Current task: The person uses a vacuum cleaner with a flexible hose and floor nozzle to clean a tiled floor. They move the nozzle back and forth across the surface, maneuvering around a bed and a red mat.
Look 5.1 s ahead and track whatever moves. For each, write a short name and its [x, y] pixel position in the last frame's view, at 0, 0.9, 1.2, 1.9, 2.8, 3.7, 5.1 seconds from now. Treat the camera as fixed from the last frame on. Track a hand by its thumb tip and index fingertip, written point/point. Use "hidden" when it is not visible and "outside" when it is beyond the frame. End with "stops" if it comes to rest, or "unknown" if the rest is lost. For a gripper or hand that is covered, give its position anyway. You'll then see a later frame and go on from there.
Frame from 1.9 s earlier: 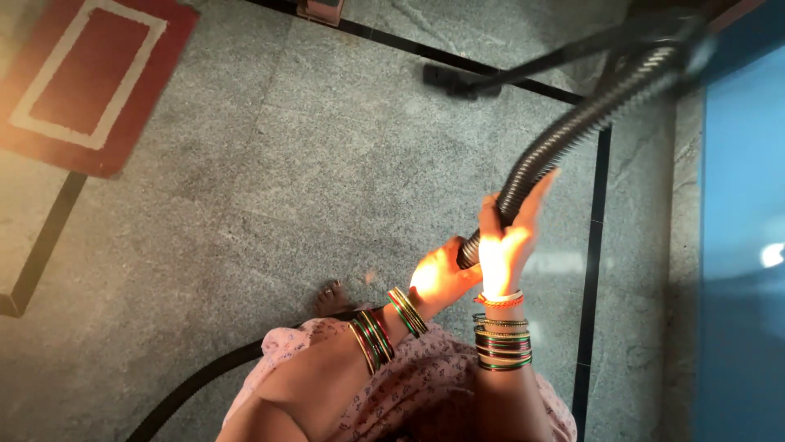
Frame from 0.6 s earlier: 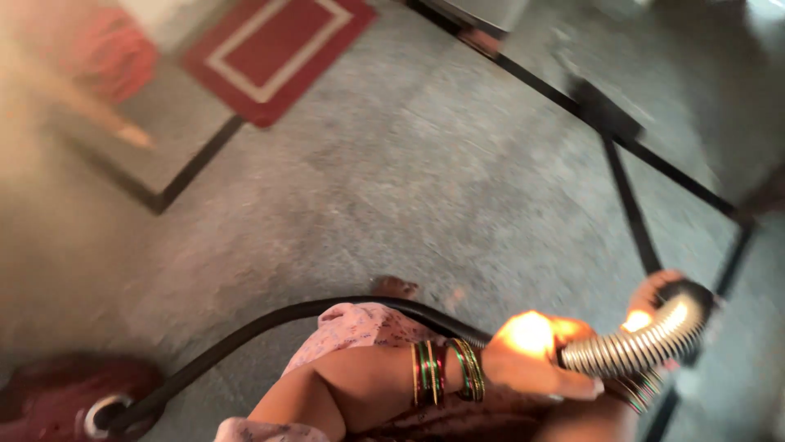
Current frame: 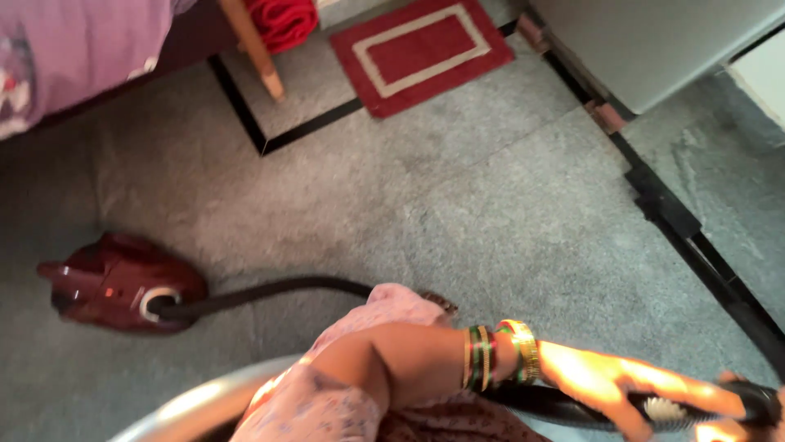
black vacuum hose with wand and floor nozzle: [742, 401] [686, 321] [628, 274] [679, 328] [695, 396] [709, 252] outside
left hand: outside/[709, 393] [594, 438]/[629, 331] [579, 378]/[578, 276] [570, 408]/[593, 356] [579, 429]/[602, 391] [579, 321]/[589, 278] [588, 351]/[596, 323]
right hand: [747, 360]/[737, 342] [660, 346]/[678, 314] [608, 284]/[619, 264] [675, 346]/[660, 311] [703, 399]/[701, 375] [711, 247]/[708, 242] outside/[777, 375]

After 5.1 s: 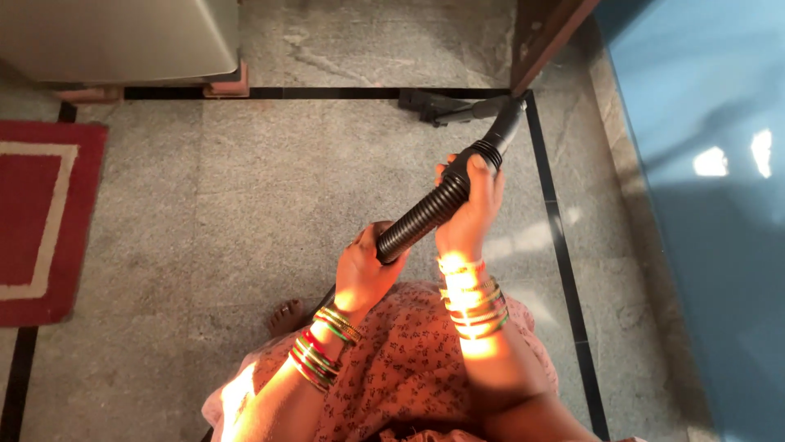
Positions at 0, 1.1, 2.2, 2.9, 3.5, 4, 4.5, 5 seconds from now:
black vacuum hose with wand and floor nozzle: [483, 155] [527, 265] [573, 180] [581, 168] [581, 136] [586, 122] [576, 99] [594, 153]
left hand: [405, 246]/[391, 225] [425, 339]/[421, 311] [448, 279]/[441, 260] [461, 271]/[451, 252] [503, 263]/[485, 249] [517, 259]/[502, 246] [524, 221]/[498, 212] [510, 259]/[503, 239]
right hand: [481, 160]/[475, 154] [536, 275]/[517, 262] [592, 170]/[576, 175] [556, 161]/[598, 165] [551, 142]/[602, 145] [552, 148]/[610, 133] [545, 122]/[595, 111] [569, 162]/[575, 163]

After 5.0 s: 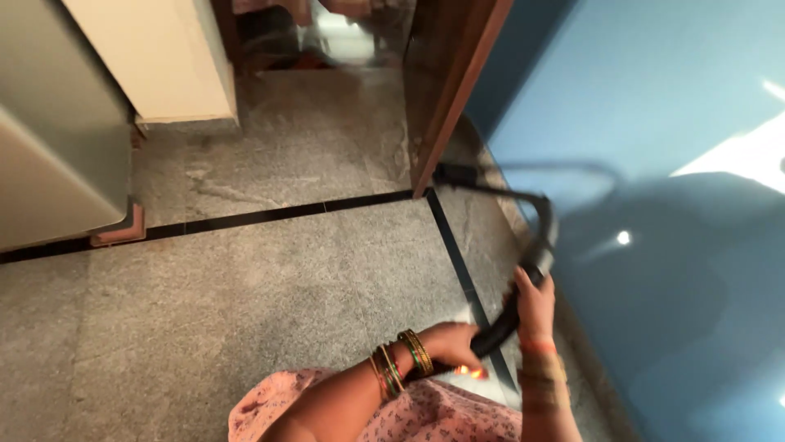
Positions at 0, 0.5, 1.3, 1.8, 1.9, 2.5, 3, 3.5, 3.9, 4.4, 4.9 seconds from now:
black vacuum hose with wand and floor nozzle: [537, 258] [544, 286] [504, 274] [486, 258] [491, 252] [493, 220] [462, 181] [463, 193] [503, 173] [452, 188] [459, 170]
left hand: [482, 374]/[473, 349] [491, 370]/[494, 355] [485, 431]/[499, 433] [487, 379]/[473, 369] [478, 369]/[460, 351] [423, 366]/[406, 343] [444, 331]/[423, 311] [434, 323]/[418, 300] [445, 325]/[421, 307] [433, 330]/[411, 315] [418, 323]/[405, 306]
right hand: [518, 267]/[524, 267] [557, 269]/[533, 271] [508, 284]/[490, 273] [481, 268]/[477, 260] [487, 258]/[483, 256] [478, 223]/[504, 214] [444, 242]/[467, 214] [441, 235]/[458, 213] [450, 248]/[493, 217] [425, 243]/[451, 211] [416, 251]/[456, 220]

